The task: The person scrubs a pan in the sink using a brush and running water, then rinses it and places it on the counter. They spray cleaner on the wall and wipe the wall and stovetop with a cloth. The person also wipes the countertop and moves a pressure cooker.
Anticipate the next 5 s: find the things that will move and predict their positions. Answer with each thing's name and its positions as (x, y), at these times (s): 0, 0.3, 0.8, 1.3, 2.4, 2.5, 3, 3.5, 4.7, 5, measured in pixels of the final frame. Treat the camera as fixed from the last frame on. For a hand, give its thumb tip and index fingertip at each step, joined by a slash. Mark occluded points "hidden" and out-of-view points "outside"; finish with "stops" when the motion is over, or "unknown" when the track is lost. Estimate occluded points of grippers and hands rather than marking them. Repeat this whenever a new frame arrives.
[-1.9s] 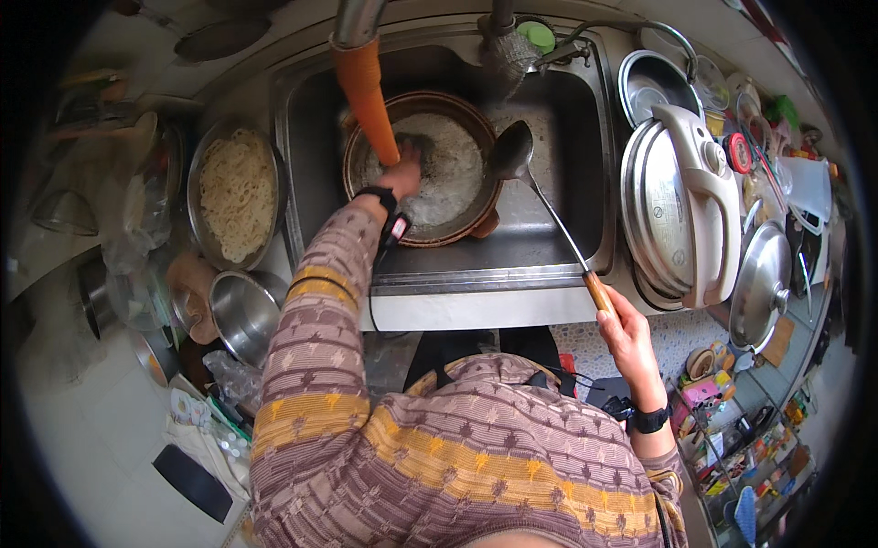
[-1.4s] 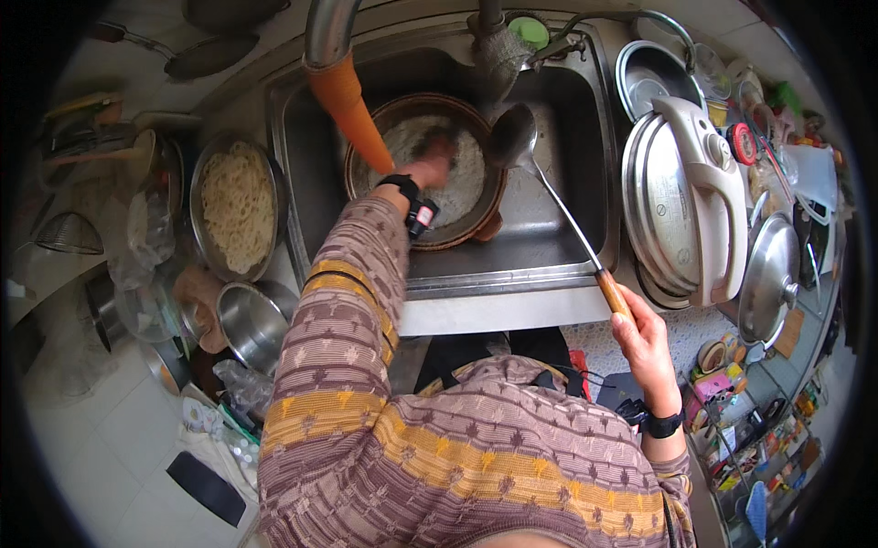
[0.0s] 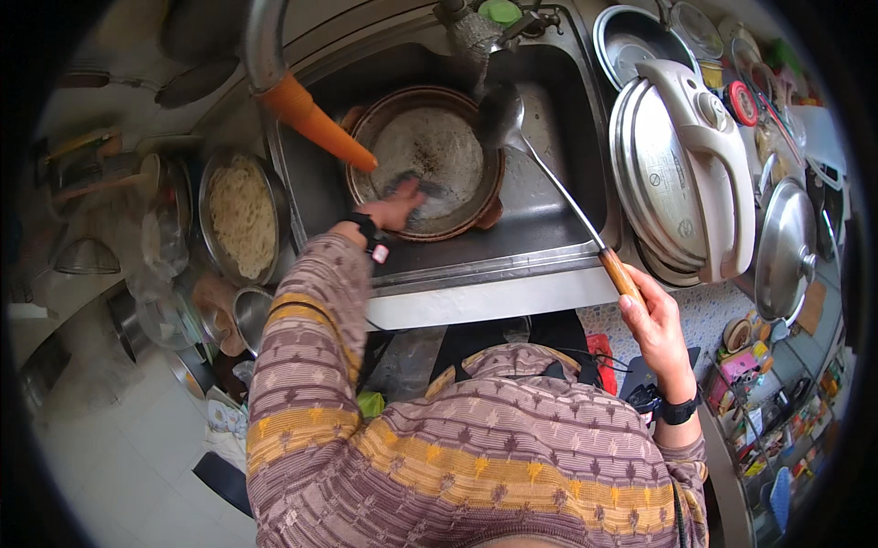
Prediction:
steel wool scrubber: (414, 192) (459, 167) (456, 156) (433, 125) (379, 128) (404, 117) (429, 226) (379, 134) (452, 140) (387, 162)
left hand: (397, 214)/(426, 190) (434, 200)/(462, 179) (436, 192)/(468, 168) (432, 158)/(451, 130) (375, 145)/(385, 129) (384, 132)/(397, 116) (420, 228)/(434, 217) (388, 153)/(394, 144) (442, 167)/(462, 145) (382, 192)/(402, 165)

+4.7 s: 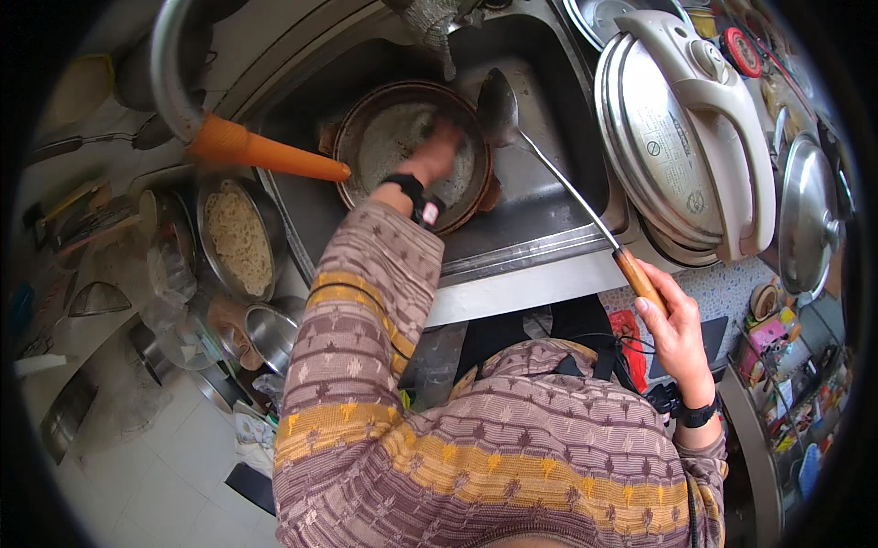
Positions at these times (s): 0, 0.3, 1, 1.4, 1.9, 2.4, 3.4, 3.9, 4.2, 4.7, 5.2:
metal spatula with wooden handle: (562, 182) (558, 182) (526, 210) (504, 232) (516, 231) (518, 215) (532, 200) (522, 201) (518, 197) (509, 215) (508, 202)
steel wool scrubber: (443, 129) (381, 160) (431, 150) (437, 159) (415, 152) (422, 152) (428, 148) (383, 149) (434, 142) (472, 161) (448, 162)
left hand: (437, 159)/(455, 133) (380, 191)/(397, 161) (426, 162)/(425, 144) (443, 168)/(441, 149) (414, 137)/(420, 140) (431, 149)/(435, 140) (427, 135)/(440, 138) (404, 150)/(383, 134) (425, 170)/(437, 142) (456, 160)/(459, 143) (443, 167)/(437, 152)
right hand: (638, 299)/(638, 260) (638, 300)/(636, 261) (604, 288)/(597, 266) (585, 304)/(581, 271) (600, 308)/(595, 278) (588, 302)/(585, 267) (596, 295)/(595, 265) (589, 283)/(589, 252) (587, 272)/(587, 243) (563, 270)/(559, 246) (562, 257)/(560, 235)

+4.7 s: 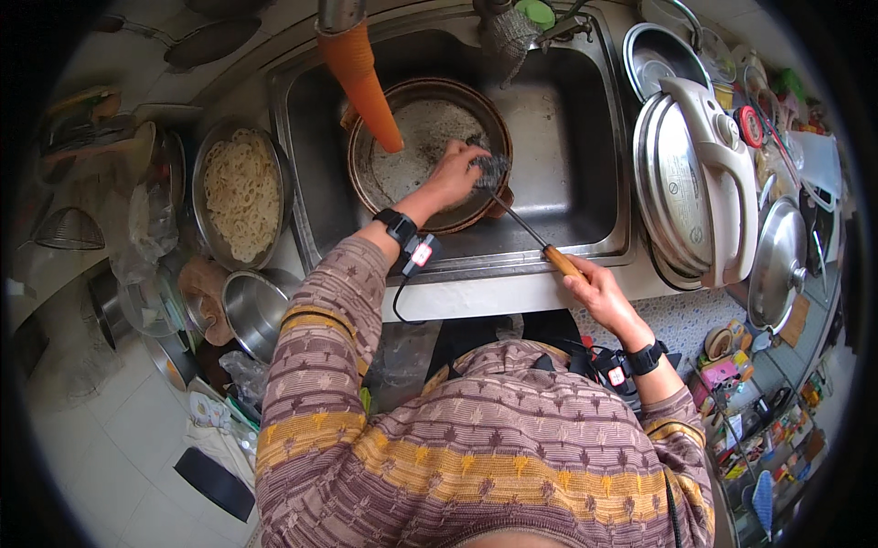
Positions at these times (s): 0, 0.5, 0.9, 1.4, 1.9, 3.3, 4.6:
metal spatula with wooden handle: (521, 223) (521, 211) (521, 202) (511, 196) (507, 200) (545, 184) (588, 198)
steel wool scrubber: (486, 169) (458, 165) (395, 147) (442, 164) (466, 157) (455, 161) (433, 193)
left hand: (471, 165)/(477, 149) (454, 169)/(448, 154) (400, 158)/(403, 143) (437, 168)/(435, 150) (449, 173)/(458, 156) (438, 179)/(449, 164) (408, 208)/(446, 194)
right hand: (566, 279)/(561, 259) (564, 269)/(561, 249) (572, 266)/(573, 240) (571, 251)/(554, 229) (561, 252)/(547, 231) (615, 274)/(600, 239) (645, 302)/(644, 272)

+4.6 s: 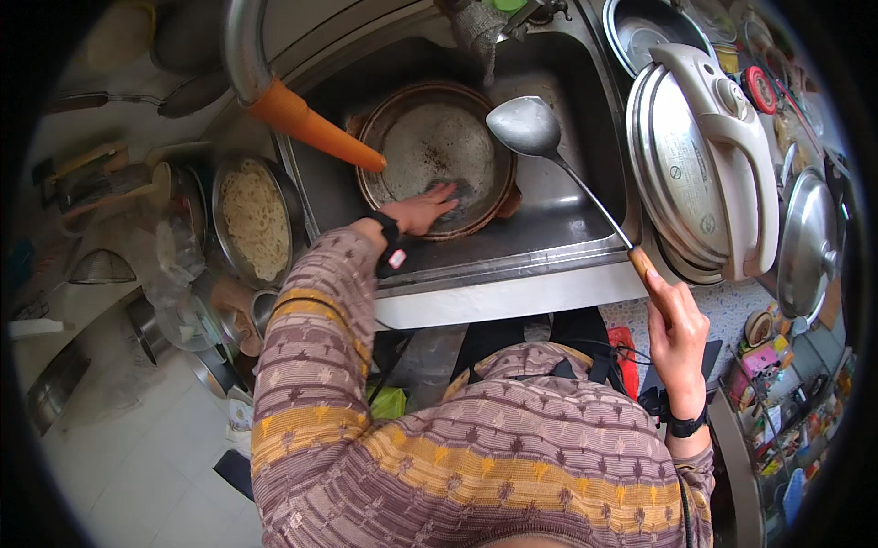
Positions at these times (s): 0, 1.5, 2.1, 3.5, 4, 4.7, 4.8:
metal spatula with wooden handle: (587, 192) (596, 195) (604, 192) (591, 220) (593, 222) (603, 236) (604, 235)
steel wool scrubber: (447, 196) (399, 178) (424, 197) hidden hidden (544, 164) (544, 164)
round pan with two brown handles: (435, 160) (435, 160) (435, 160) (442, 156) (442, 158) (347, 169) (353, 167)
left hand: (423, 214)/(460, 196) (401, 184)/(400, 178) (416, 205)/(429, 196) (364, 156)/(344, 148) (359, 152)/(359, 154) (289, 152)/(278, 145) (287, 152)/(276, 145)
right hand: (658, 301)/(653, 269) (658, 312)/(657, 280) (666, 312)/(667, 285) (650, 322)/(649, 298) stops

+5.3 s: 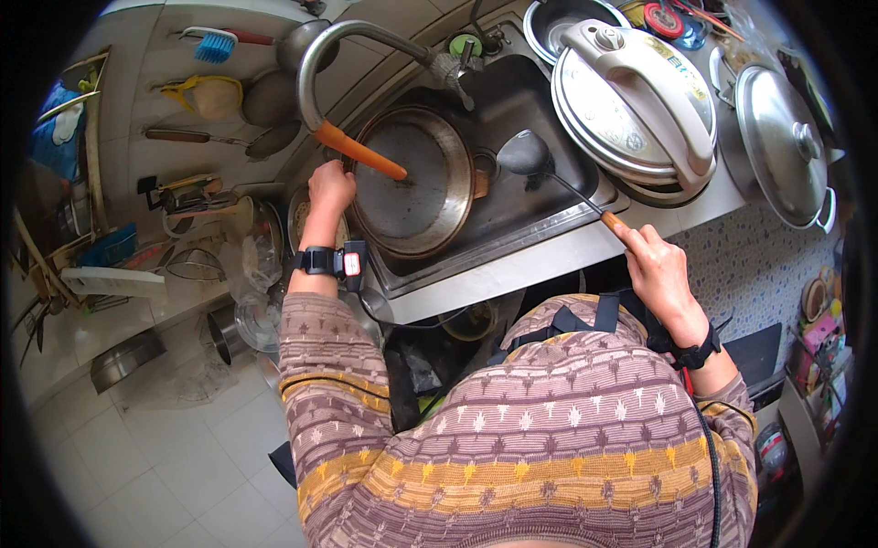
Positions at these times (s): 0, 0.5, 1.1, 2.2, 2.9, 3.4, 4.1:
metal spatula with wooden handle: (569, 189) (540, 186) (519, 197) (482, 201) (489, 206) (466, 203) (538, 173)
round pan with two brown handles: (410, 181) (469, 177) stops
left hand: (347, 174)/(339, 172) (406, 201)/(410, 199) (471, 149)/(460, 122) (437, 180)/(437, 172) (457, 182)/(458, 181) (441, 178)/(447, 179) (500, 161)/(505, 156)
right hand: (635, 250)/(622, 226) (604, 237)/(586, 215) (566, 233)/(547, 209) (538, 228)/(515, 210) (554, 247)/(534, 225) (526, 241)/(504, 218) (593, 229)/(587, 198)

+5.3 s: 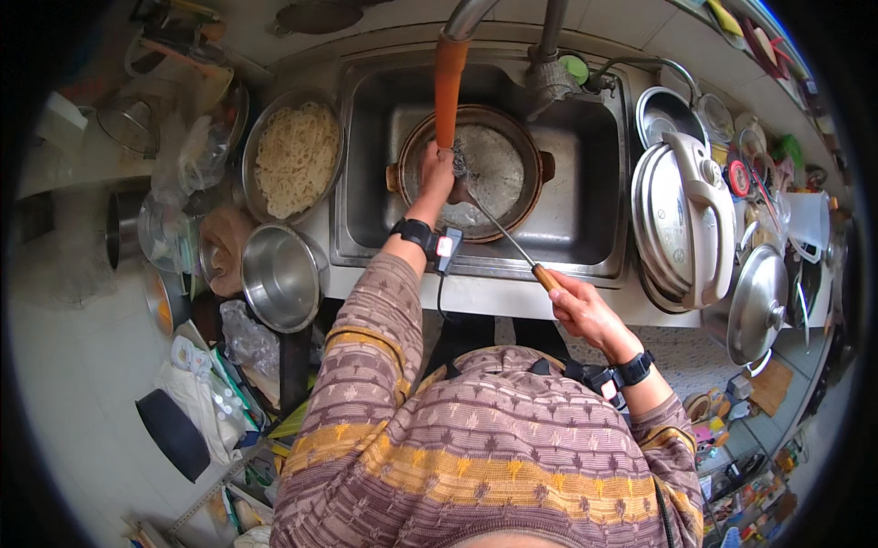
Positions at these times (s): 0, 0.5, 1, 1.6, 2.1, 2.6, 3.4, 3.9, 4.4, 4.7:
metal spatula with wooden handle: (501, 229) (510, 250) (522, 218) (515, 218) (528, 234) (512, 245) (498, 229) (495, 220) (467, 175) (493, 215)
steel wool scrubber: (457, 163) (458, 168) (459, 172) (446, 165) (430, 165) (476, 193) (458, 168) (449, 170) (485, 191) (467, 191)
left hand: (451, 152)/(451, 147) (456, 168)/(447, 156) (452, 153)/(454, 157) (444, 172)/(437, 156) (441, 160)/(433, 159) (474, 191)/(478, 179) (451, 160)/(448, 159) (450, 163)/(448, 165) (473, 177)/(478, 175) (435, 168)/(436, 170)
right hand: (552, 290)/(540, 273) (531, 293)/(524, 271) (532, 266)/(535, 235) (532, 267)/(531, 244) (580, 308)/(566, 274) (570, 306)/(550, 271) (552, 282)/(537, 267) (539, 272)/(528, 254) (511, 239)/(500, 206) (549, 287)/(534, 246)

